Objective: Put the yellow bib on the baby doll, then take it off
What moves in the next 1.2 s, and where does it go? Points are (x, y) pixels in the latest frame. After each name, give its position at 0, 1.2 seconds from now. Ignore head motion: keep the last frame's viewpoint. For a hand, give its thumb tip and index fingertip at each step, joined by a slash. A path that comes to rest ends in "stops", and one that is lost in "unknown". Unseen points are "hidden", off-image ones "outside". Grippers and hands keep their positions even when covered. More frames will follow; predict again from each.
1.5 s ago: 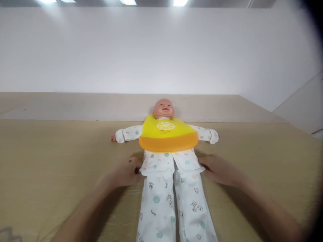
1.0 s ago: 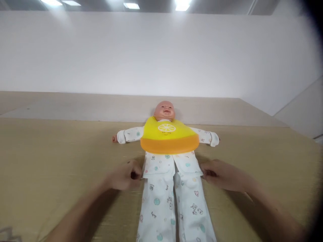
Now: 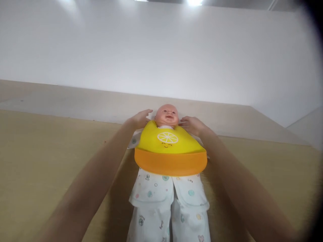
yellow bib with orange pocket: (169, 148) (171, 204)
baby doll in white pajamas: (168, 186) (172, 143)
left hand: (155, 110)/(155, 117) (151, 130)/(159, 125)
right hand: (180, 119)/(179, 120) (191, 138)/(185, 132)

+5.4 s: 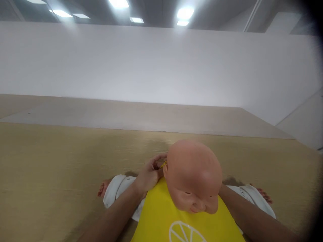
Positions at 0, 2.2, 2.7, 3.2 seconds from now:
yellow bib with orange pocket: (184, 229) (185, 219) (185, 220) (186, 217)
baby doll in white pajamas: (193, 176) (178, 160) stops
left hand: (176, 173)/(174, 154) (155, 167)/(159, 146) (157, 167)/(160, 147) (157, 155)/(158, 149)

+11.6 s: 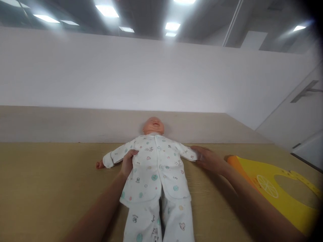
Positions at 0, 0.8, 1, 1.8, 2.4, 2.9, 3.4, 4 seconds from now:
left hand: (139, 152)/(140, 153) (127, 160)/(131, 157) (124, 166)/(127, 159) (121, 202)/(131, 177) (126, 208)/(135, 178) (133, 210)/(141, 182) unknown
right hand: (198, 160)/(190, 148) (196, 161)/(189, 148) (191, 168)/(186, 153) (190, 191)/(184, 169) (191, 192)/(175, 178) (190, 198)/(175, 182) (187, 170)/(182, 165) (187, 158)/(183, 159)

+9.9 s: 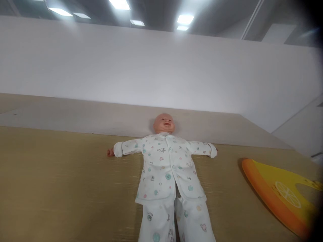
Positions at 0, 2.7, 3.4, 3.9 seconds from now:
yellow bib with orange pocket: (284, 194) (158, 151) (163, 141) (169, 152)

